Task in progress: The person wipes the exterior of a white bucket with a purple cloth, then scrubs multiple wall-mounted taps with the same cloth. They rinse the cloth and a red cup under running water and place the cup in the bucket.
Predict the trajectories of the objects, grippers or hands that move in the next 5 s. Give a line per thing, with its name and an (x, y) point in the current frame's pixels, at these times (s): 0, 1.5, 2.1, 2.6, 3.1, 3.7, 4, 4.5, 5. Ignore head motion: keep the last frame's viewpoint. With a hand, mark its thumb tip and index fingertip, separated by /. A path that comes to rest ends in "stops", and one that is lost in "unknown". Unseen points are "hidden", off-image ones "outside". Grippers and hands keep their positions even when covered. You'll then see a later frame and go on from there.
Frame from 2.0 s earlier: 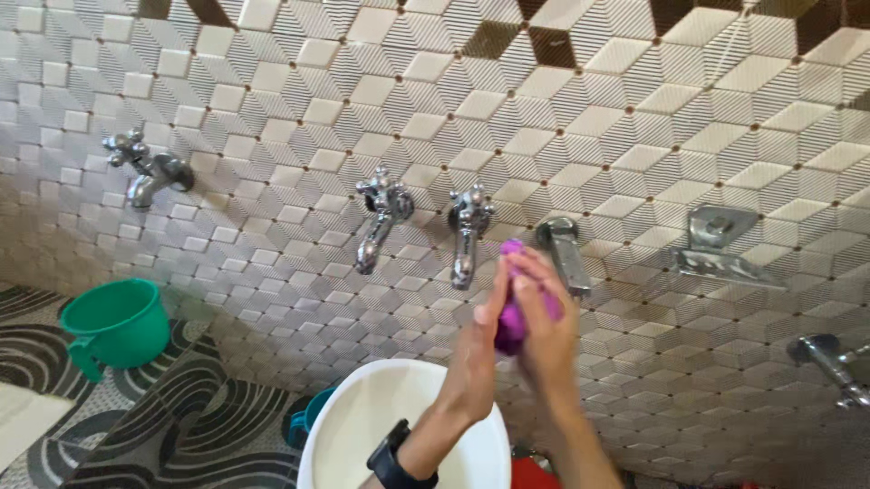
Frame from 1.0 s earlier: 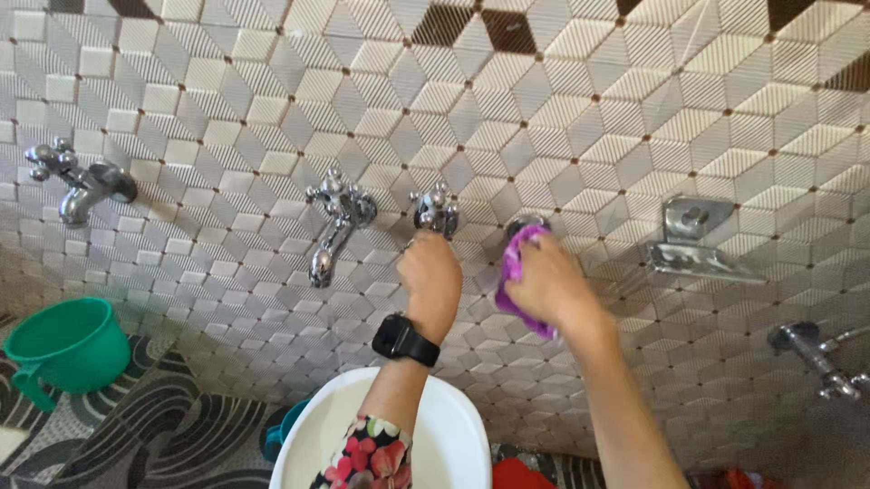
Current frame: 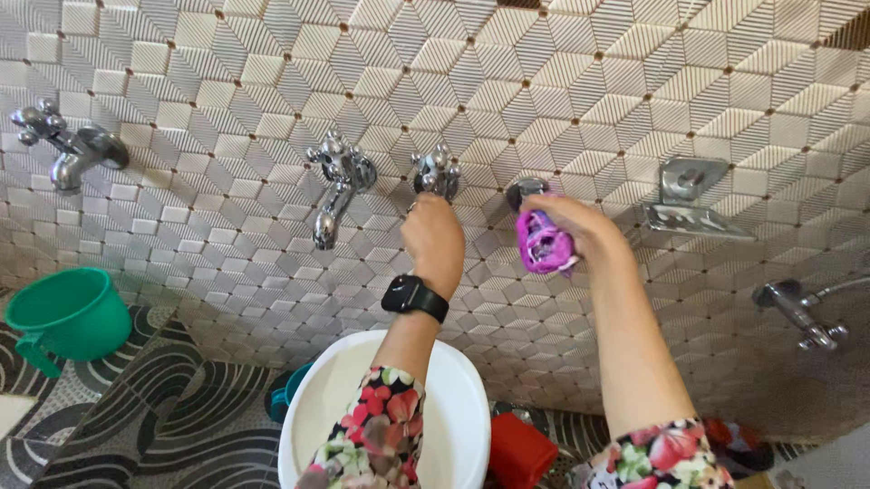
purple cloth: (545, 243) (538, 249) (538, 273) (544, 265) (538, 255) (489, 257) (539, 163) (528, 180) (528, 178)
right hand: (522, 202)/(520, 215) (557, 220)/(512, 216) (536, 248)/(546, 266) (549, 220)/(533, 241) (522, 233)/(556, 252) (494, 267)/(497, 252) (556, 174)/(525, 165) (543, 198)/(526, 175) (554, 202)/(525, 178)

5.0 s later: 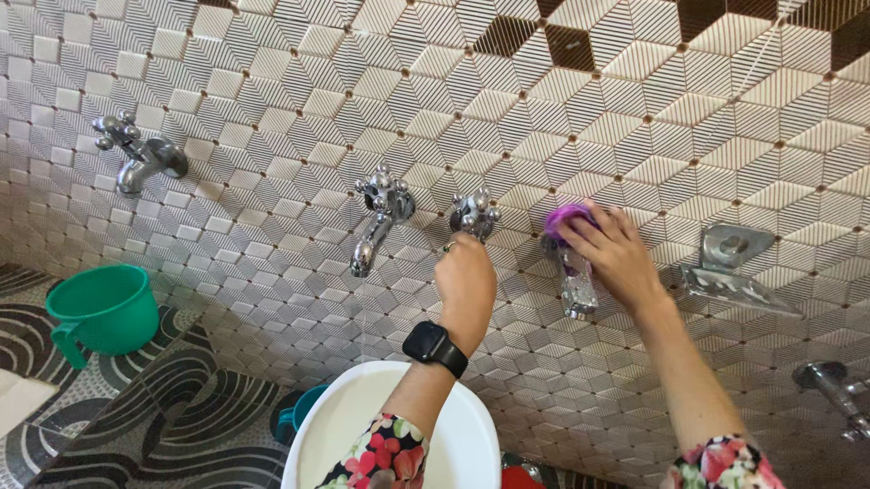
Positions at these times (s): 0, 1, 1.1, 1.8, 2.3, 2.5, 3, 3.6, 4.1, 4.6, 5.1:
purple cloth: (567, 224) (538, 257) (529, 251) (501, 340) (476, 376) (461, 376) (501, 352) (466, 197) (466, 201) (497, 213) (474, 278)
left hand: (468, 245)/(454, 242) (471, 246)/(454, 237) (472, 248)/(454, 238) (486, 355)/(448, 320) (474, 354)/(465, 327) (440, 352)/(438, 333) (485, 332)/(474, 287) (389, 226)/(381, 226) stops
right hand: (591, 251)/(564, 224) (535, 289)/(530, 256) (532, 284)/(527, 252) (501, 334)/(517, 303) (500, 364)/(483, 348) (486, 362)/(478, 338) (508, 346)/(519, 314) (442, 199)/(455, 179) (448, 195)/(466, 187) (528, 185)/(519, 182) (484, 282)/(497, 286)

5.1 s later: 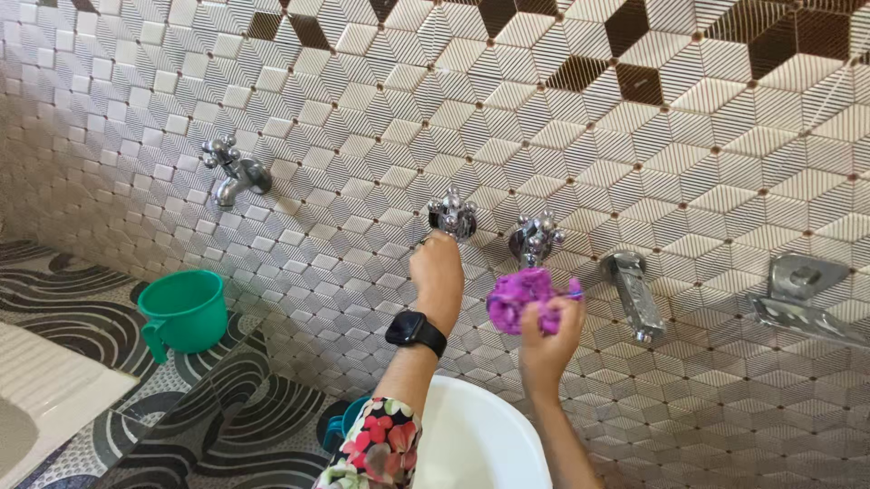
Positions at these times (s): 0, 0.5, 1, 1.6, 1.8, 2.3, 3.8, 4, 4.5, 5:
purple cloth: (525, 300) (541, 265) (525, 285) (471, 412) (448, 426) (383, 453) (406, 439) (379, 421) (374, 415) (405, 425)
red plastic mug: outside outside outside outside outside outside (580, 420) (470, 442) (452, 468) outside
left hand: (440, 246)/(435, 248) (441, 249)/(437, 249) (439, 245)/(436, 245) (453, 373)/(468, 366) (450, 401)/(451, 380) (386, 429)/(391, 407) (407, 398)/(407, 404) (379, 379)/(377, 382) (370, 374)/(377, 378) (405, 382)/(409, 385)
right hand: (535, 305)/(548, 309) (550, 262)/(543, 252) (524, 280)/(540, 270) (473, 392)/(484, 363) (458, 415)/(466, 378) (514, 418)/(537, 397) (550, 462)/(562, 460) (461, 468)/(458, 464) outside (539, 211)/(567, 202)

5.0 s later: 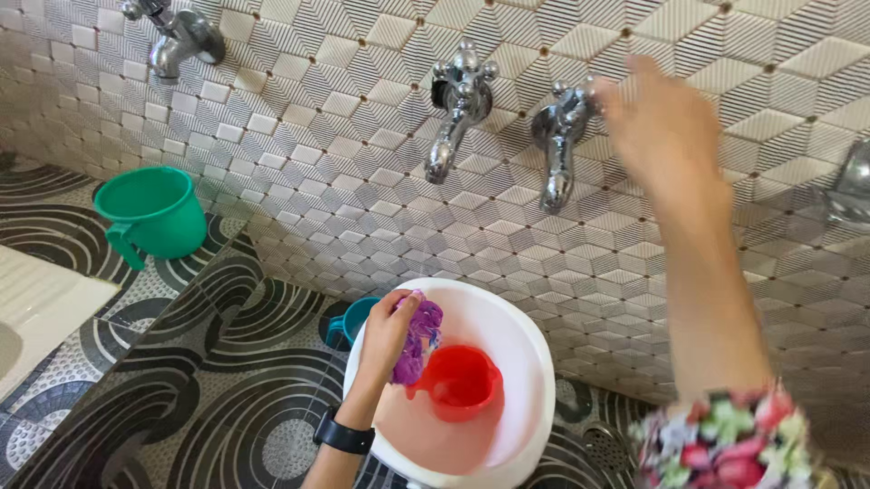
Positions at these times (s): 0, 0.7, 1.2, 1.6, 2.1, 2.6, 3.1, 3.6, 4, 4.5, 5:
purple cloth: (417, 340) (461, 337) (508, 302) (515, 315) (527, 277) (505, 268) (499, 247) (498, 269) (494, 292) (503, 293) (509, 299)
chrome tap cross handle: (579, 98) (586, 97) (602, 98) stops
left hand: (416, 296)/(419, 299) (460, 297)/(469, 296) (537, 223)/(529, 228) (511, 226)/(502, 222) (516, 243)/(516, 235) (490, 248)/(506, 243) (488, 247)/(519, 251) (486, 246)/(511, 253) (475, 270)/(485, 287) (505, 279)/(493, 268) (510, 290)/(508, 285)
right hand: (592, 82)/(622, 72) (603, 120)/(616, 75) (538, 224)/(510, 232) (507, 228)/(491, 226) (552, 272)/(512, 258) (506, 226)/(500, 230) (499, 245)/(489, 227) (497, 248)/(495, 237) (476, 235)/(475, 244) (496, 252)/(483, 252) (488, 233)/(504, 240)

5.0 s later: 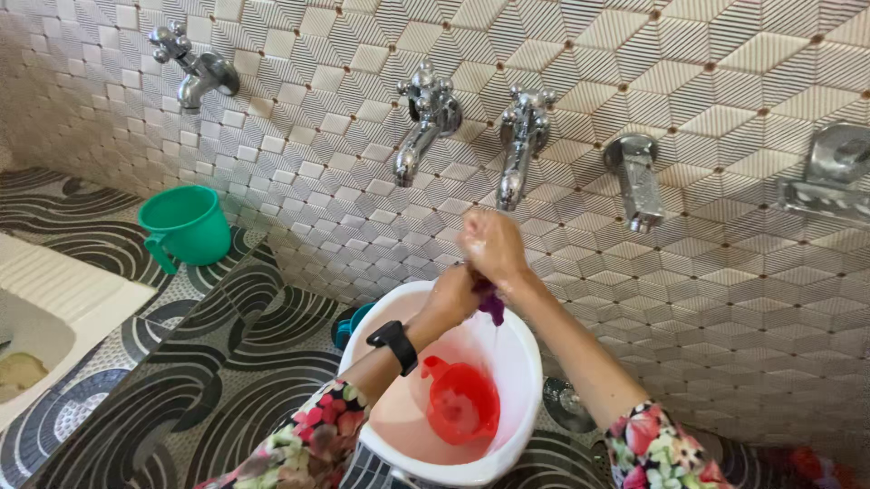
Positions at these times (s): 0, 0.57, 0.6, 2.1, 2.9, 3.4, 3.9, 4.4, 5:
purple cloth: (488, 297) (439, 319) (438, 315) (367, 249) outside outside outside hidden hidden
red plastic mug: (462, 402) (462, 402) (462, 402) (462, 402) (462, 402) (462, 402) (462, 402) (462, 402) (466, 374)
teal blue plastic mug: (356, 322) (356, 322) (356, 322) (380, 300) outside outside outside hidden hidden
left hand: (488, 289)/(487, 285) (387, 279)/(403, 268) (366, 267)/(386, 264) (334, 261)/(334, 263) outside/(768, 471) outside outside (409, 364)/(425, 371) (457, 387)/(460, 383)
right hand: (467, 236)/(483, 242) (442, 301)/(429, 301) (440, 299)/(429, 300) (361, 261)/(367, 233) outside outside outside (599, 367)/(593, 366) (450, 305)/(450, 315)

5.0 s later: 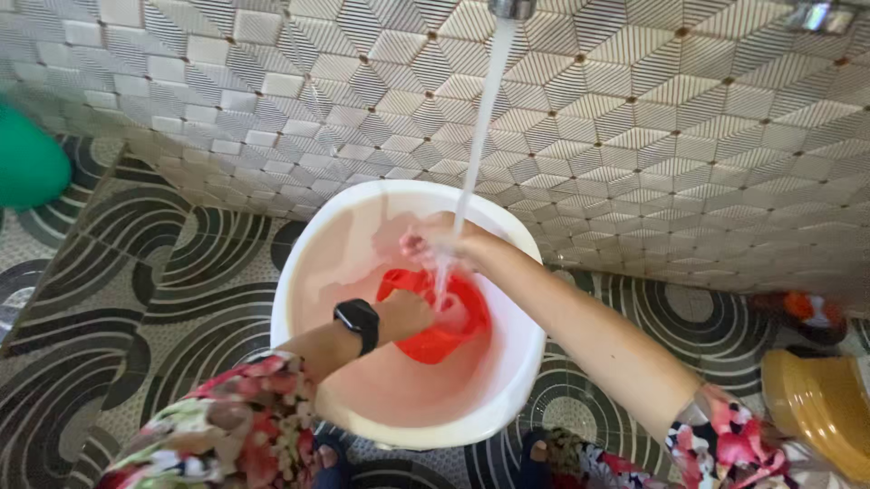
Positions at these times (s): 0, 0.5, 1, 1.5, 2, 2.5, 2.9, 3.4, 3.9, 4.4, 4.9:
red plastic mug: (438, 315) (450, 291) (488, 248) (455, 214) (472, 221) (484, 235) (484, 233) (482, 244) (461, 213) (480, 216) (512, 211)
left hand: (427, 326)/(430, 319) (395, 245)/(405, 249) (451, 190)/(448, 186) (395, 168)/(405, 170) (407, 180)/(416, 184) (534, 169)/(510, 132) (512, 156)/(472, 151) (444, 159)/(464, 169) (405, 139)/(419, 146) (416, 146)/(443, 147) (473, 148)/(482, 165)
right hand: (408, 233)/(410, 246) (433, 208)/(429, 226) (481, 157)/(488, 177) (473, 149)/(469, 136) (486, 149)/(491, 155) (527, 165)/(508, 144) (528, 166)/(527, 158) (505, 227)/(520, 235) outside (481, 77)/(476, 96) (473, 232)/(460, 220)

